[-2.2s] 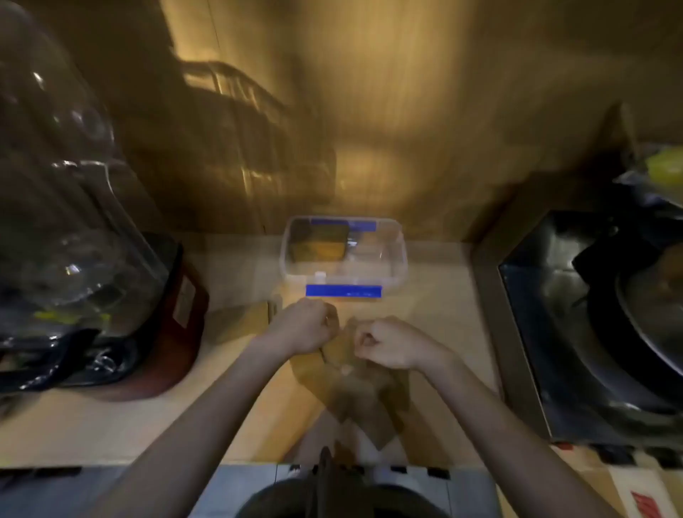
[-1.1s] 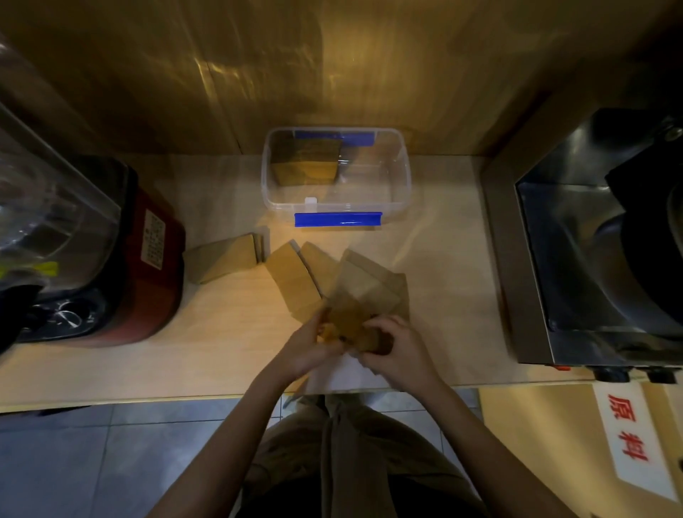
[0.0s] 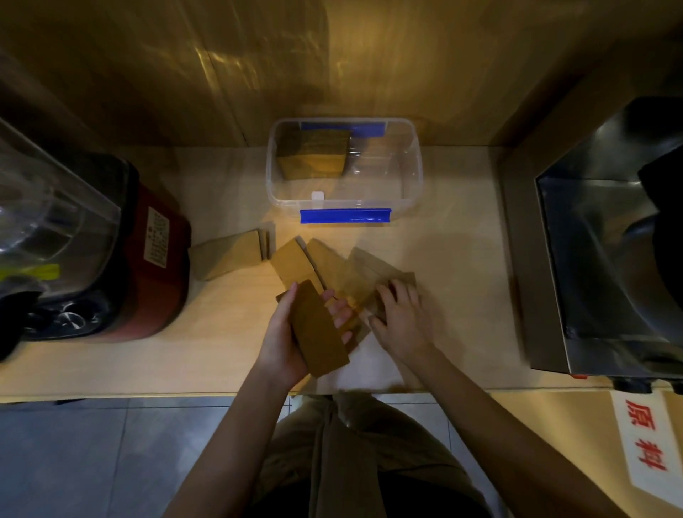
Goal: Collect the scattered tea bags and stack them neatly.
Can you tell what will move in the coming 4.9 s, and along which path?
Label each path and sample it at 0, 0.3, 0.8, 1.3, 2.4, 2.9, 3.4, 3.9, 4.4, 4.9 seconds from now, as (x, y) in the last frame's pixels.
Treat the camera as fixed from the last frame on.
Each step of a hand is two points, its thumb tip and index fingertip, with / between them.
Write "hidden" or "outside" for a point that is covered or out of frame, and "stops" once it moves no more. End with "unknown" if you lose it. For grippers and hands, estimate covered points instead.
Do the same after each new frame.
stack of brown paper tea bags: (317, 329) (317, 329) (311, 331) (298, 325) (234, 347) (249, 341) (259, 344) (264, 344) (288, 321) (321, 333)
brown paper tea bag: (372, 276) (372, 271) (371, 272) (322, 291) hidden hidden hidden hidden hidden hidden
brown paper tea bag: (295, 267) (295, 267) (295, 267) (295, 267) (290, 271) (304, 258) (322, 266) (325, 266) (308, 297) hidden
brown paper tea bag: (332, 269) (332, 269) (332, 269) (332, 269) (332, 269) (322, 275) (330, 270) (331, 271) (310, 299) hidden
left hand: (301, 287)/(338, 292) (301, 285)/(338, 291) (294, 289)/(329, 295) (265, 284)/(315, 277) (223, 312)/(245, 307) (239, 305)/(264, 302) (249, 307)/(274, 306) (253, 308)/(278, 305) (269, 286)/(310, 279) (330, 304)/(343, 308)
right hand: (372, 314)/(380, 284) (375, 296)/(388, 270) (377, 300)/(391, 272) (321, 325)/(336, 286) (286, 305)/(303, 274) (298, 286)/(316, 262) (331, 296)/(339, 270) (329, 295)/(348, 263) (305, 339)/(318, 296) (333, 339)/(338, 325)

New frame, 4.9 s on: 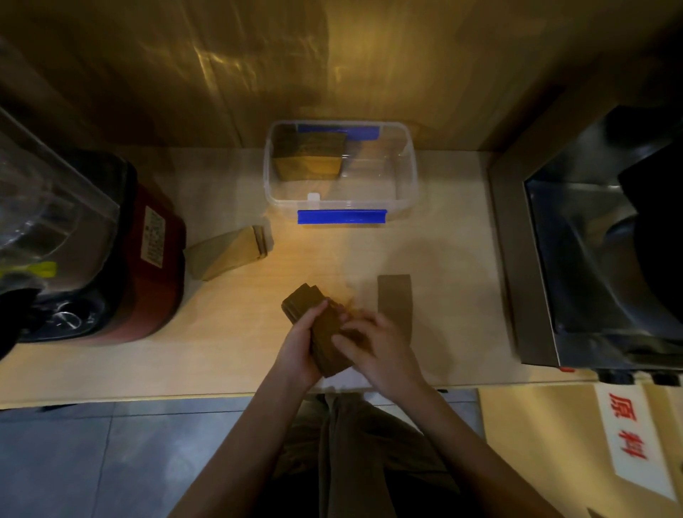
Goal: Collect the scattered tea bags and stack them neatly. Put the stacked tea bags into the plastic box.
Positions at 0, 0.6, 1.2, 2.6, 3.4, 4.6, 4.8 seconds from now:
stack of brown paper tea bags: (322, 331) (309, 342) (281, 356) (316, 303) (339, 294) (273, 270) (230, 254)
brown paper tea bag: (395, 304) (392, 303) (319, 317) hidden hidden hidden hidden
left hand: (330, 302)/(343, 306) (314, 314)/(323, 315) (285, 327)/(297, 325) (322, 305)/(328, 279) (313, 299)/(306, 276) (241, 275)/(240, 272) (192, 260)/(186, 263)
right hand: (334, 336)/(338, 323) (379, 328)/(400, 307) (320, 349)/(331, 314) (339, 330)/(333, 314) (363, 306)/(368, 281) (301, 263)/(304, 254) (258, 242)/(262, 241)

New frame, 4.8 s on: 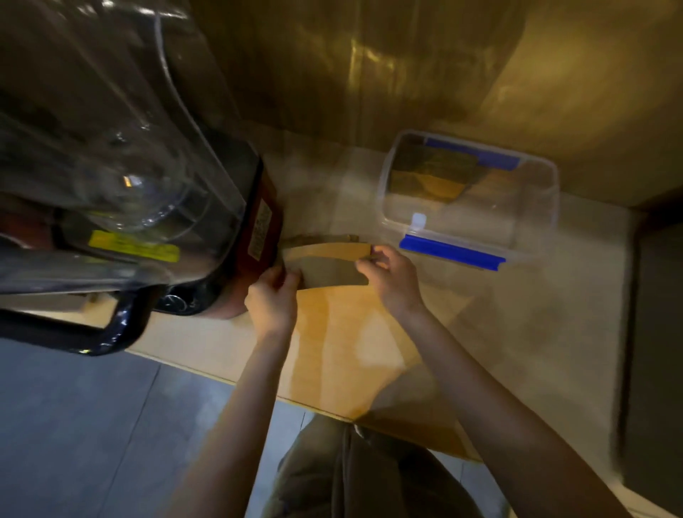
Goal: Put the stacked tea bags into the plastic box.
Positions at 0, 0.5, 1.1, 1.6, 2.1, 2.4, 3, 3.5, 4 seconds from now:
stack of brown paper tea bags: (327, 266) (319, 260) (323, 268) (377, 304) (417, 326) (417, 329) (415, 328) (430, 300) (457, 201)
small pile of brown paper tea bags: (320, 241) (320, 269) (324, 275) (377, 297) (416, 318) (415, 322) (414, 322) (428, 292) (452, 197)
left hand: (291, 265)/(282, 262) (293, 263)/(287, 262) (305, 277)/(285, 268) (354, 322)/(345, 292) (393, 346)/(382, 294) (392, 343)/(378, 297) (386, 337)/(379, 300) (394, 305)/(392, 276) (413, 207)/(418, 162)
right hand: (359, 261)/(361, 260) (344, 250)/(351, 252) (344, 261)/(345, 248) (398, 321)/(403, 290) (436, 353)/(462, 317) (439, 356)/(466, 322) (441, 353)/(454, 321) (459, 323)/(465, 294) (488, 225)/(496, 191)

